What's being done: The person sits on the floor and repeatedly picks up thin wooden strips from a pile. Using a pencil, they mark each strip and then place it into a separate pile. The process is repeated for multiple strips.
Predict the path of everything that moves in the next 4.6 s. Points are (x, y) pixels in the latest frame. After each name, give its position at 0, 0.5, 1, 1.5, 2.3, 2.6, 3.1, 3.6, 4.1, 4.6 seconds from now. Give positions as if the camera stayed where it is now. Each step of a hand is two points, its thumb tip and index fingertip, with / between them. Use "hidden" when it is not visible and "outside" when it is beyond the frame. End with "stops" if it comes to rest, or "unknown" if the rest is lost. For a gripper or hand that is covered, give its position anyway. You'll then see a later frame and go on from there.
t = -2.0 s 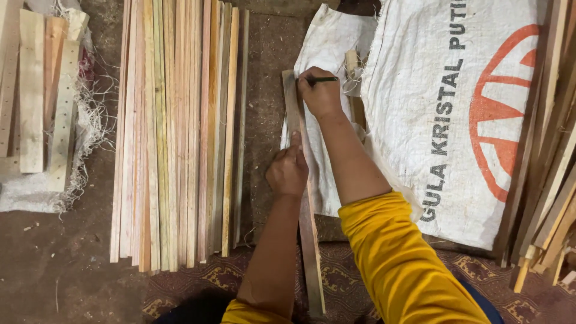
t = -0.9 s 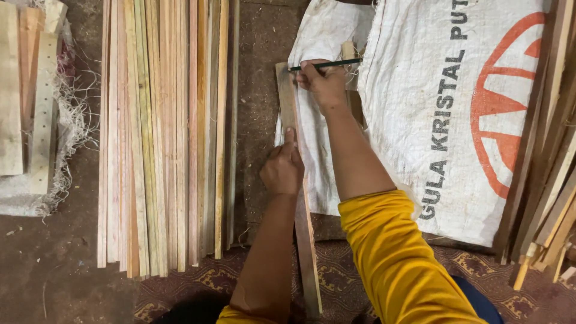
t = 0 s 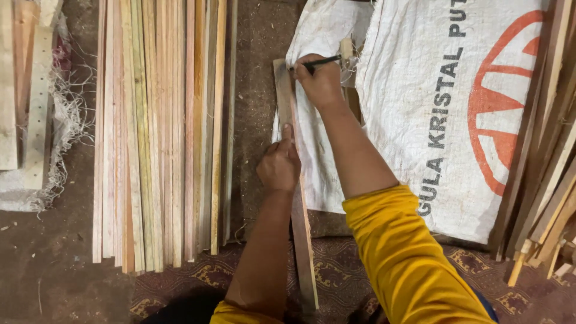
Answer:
dark green pencil: (316, 63) (323, 114) (336, 205) (344, 286) (331, 271) (318, 265) (352, 223) (209, 67) (169, 32) (163, 40)
long metal ruler: (293, 182) (295, 182) (293, 177) (292, 176) (283, 174) (280, 181) (281, 177) stops
thin pale tan wooden strip: (301, 184) (302, 186) (302, 179) (301, 180) (303, 179) (301, 180) (301, 205) (188, 106) (157, 88) (147, 91)
left hand: (290, 146)/(290, 127) (294, 143)/(294, 136) (291, 141)/(289, 126) (287, 143)/(286, 127) (285, 138)/(276, 118) (287, 168)/(284, 157) (307, 238)/(302, 228) (204, 228)/(180, 206) (181, 196)/(169, 193) (160, 196)/(130, 172)
right hand: (300, 69)/(296, 67) (305, 119)/(302, 119) (316, 200)/(314, 198) (326, 280)/(323, 277) (332, 285)/(325, 280) (311, 288)/(323, 284) (330, 241)/(329, 244) (192, 101)/(204, 106) (163, 69)/(176, 69) (157, 71)/(172, 75)

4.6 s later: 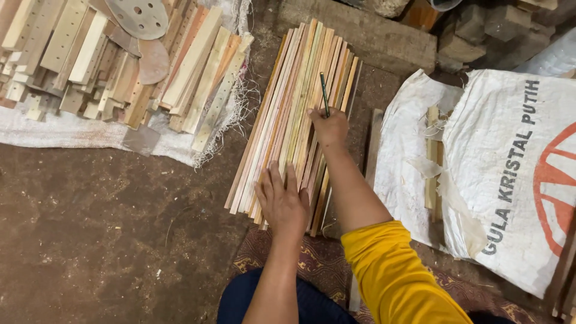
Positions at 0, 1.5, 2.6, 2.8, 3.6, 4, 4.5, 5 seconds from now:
dark green pencil: (325, 95) outside (436, 322) (390, 276) (433, 316) (397, 299) (391, 297) (402, 315)
long metal ruler: (365, 205) (365, 205) (365, 205) (363, 213) (417, 241) (384, 230) (366, 227) (368, 228)
thin orange-tan wooden strip: hidden outside (410, 227) (379, 228) (387, 236) (393, 238) (395, 239) (391, 237)
left hand: (304, 189)/(291, 167) outside (400, 260)/(402, 256) (369, 254)/(375, 257) (383, 263)/(375, 256) (390, 266)/(381, 264) (390, 233)/(382, 223) (386, 227)/(375, 216)
right hand: (311, 112)/(317, 116) outside outside (384, 291)/(388, 289) outside (388, 315)/(403, 313) (386, 310)/(392, 308) outside

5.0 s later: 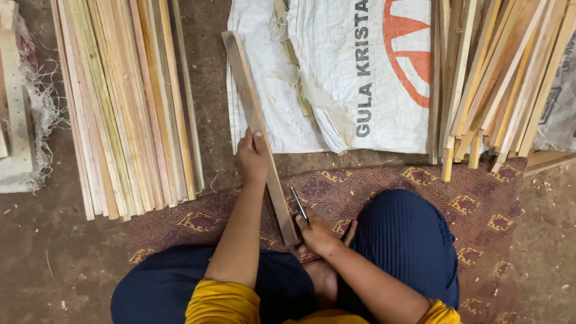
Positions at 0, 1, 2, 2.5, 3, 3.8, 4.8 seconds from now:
dark green pencil: (300, 206) (300, 208) (300, 206) (301, 206) (301, 205) (297, 88) (262, 49)
long metal ruler: (259, 142) (259, 136) (259, 137) (258, 136) (258, 137) (257, 137) (251, 129)
right hand: (296, 219)/(296, 223) (300, 221)/(296, 225) (299, 220)/(295, 225) (294, 225)/(294, 227) (293, 223)/(293, 225) (287, 84)/(275, 96) (246, 51)/(246, 53)

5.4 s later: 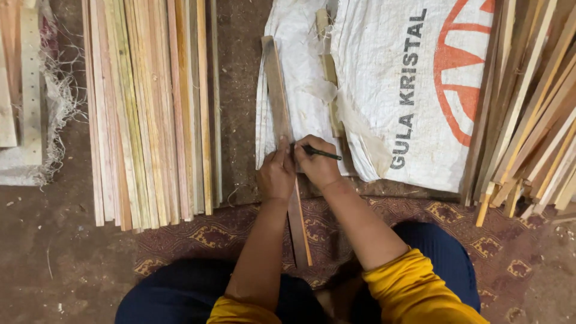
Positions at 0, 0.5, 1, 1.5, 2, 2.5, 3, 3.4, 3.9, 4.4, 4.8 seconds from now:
dark green pencil: (317, 152) (330, 230) (341, 251) (317, 236) (325, 228) (322, 129) (257, 46) (214, 37) (207, 39) (205, 42) (199, 50)
thin orange-tan wooden strip: (292, 153) (294, 156) (291, 156) (290, 154) (290, 160) (294, 162) (227, 83) (188, 71) (184, 74) (182, 76) (183, 83)
left hand: (285, 154)/(285, 137) (285, 154)/(284, 138) (283, 155)/(283, 140) (283, 156)/(276, 149) (306, 191)/(296, 184) (296, 196)/(286, 185) (239, 224)/(231, 208) (205, 192)/(201, 188) (197, 195)/(196, 190) (198, 197)/(197, 189) (203, 191)/(200, 187)
right hand: (298, 149)/(298, 148) (309, 225)/(307, 224) (320, 268)/(318, 264) (306, 254)/(313, 250) (307, 256)/(309, 250) (296, 147)/(296, 151) (230, 75)/(237, 81) (195, 65)/(207, 66) (192, 69)/(200, 70) (193, 72)/(196, 71) (191, 78)/(198, 81)

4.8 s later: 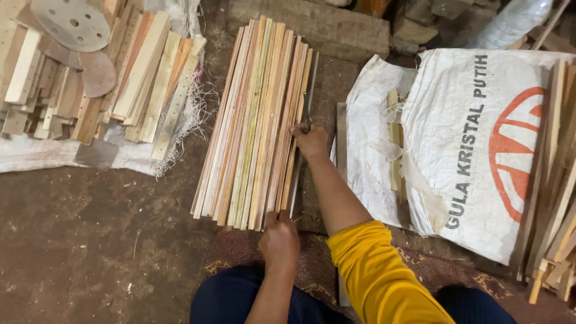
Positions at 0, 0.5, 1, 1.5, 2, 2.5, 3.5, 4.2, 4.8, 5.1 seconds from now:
dark green pencil: (307, 112) (374, 189) (574, 259) outside (509, 281) (355, 264) (383, 274) (344, 275) (367, 267) (373, 271)
long metal ruler: (343, 202) (343, 202) (343, 202) (343, 202) (343, 202) (349, 203) (372, 194) (341, 195) (339, 204) (336, 200)
thin cream wooden strip: hidden hidden hidden outside outside (355, 192) (356, 207) (350, 204) hidden hidden
left hand: (285, 221)/(283, 217) (334, 240)/(328, 243) (348, 254)/(343, 247) (493, 273)/(491, 256) (524, 248)/(512, 236) (354, 244)/(339, 232) (361, 257)/(355, 257) (352, 196)/(345, 191) (347, 191)/(340, 183) (346, 191)/(337, 183)
right hand: (294, 130)/(297, 134) (368, 203)/(366, 198) (552, 261)/(575, 264) (555, 270)/(551, 274) (477, 291)/(478, 293) (347, 281)/(360, 270) (373, 285)/(382, 280) (348, 289)/(359, 282) (367, 279)/(369, 289) (371, 284)/(364, 287)

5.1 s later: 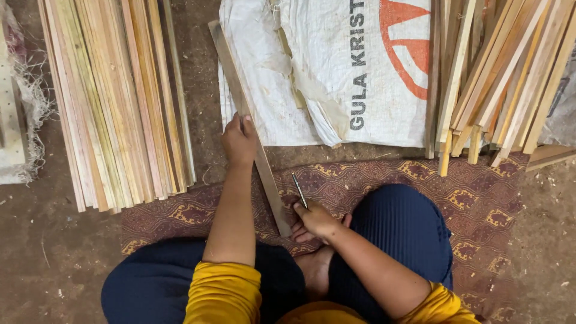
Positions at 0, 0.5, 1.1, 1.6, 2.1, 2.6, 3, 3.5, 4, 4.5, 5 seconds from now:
left hand: (249, 119)/(240, 113) (248, 119)/(239, 113) (249, 120)/(237, 114) (248, 121)/(237, 116) (247, 121)/(238, 116) (247, 122)/(236, 113) (250, 122)/(238, 115) (248, 122)/(244, 122) stops
right hand: (296, 204)/(297, 208) (298, 207)/(294, 210) (289, 214)/(289, 219) (287, 218)/(289, 218) stops

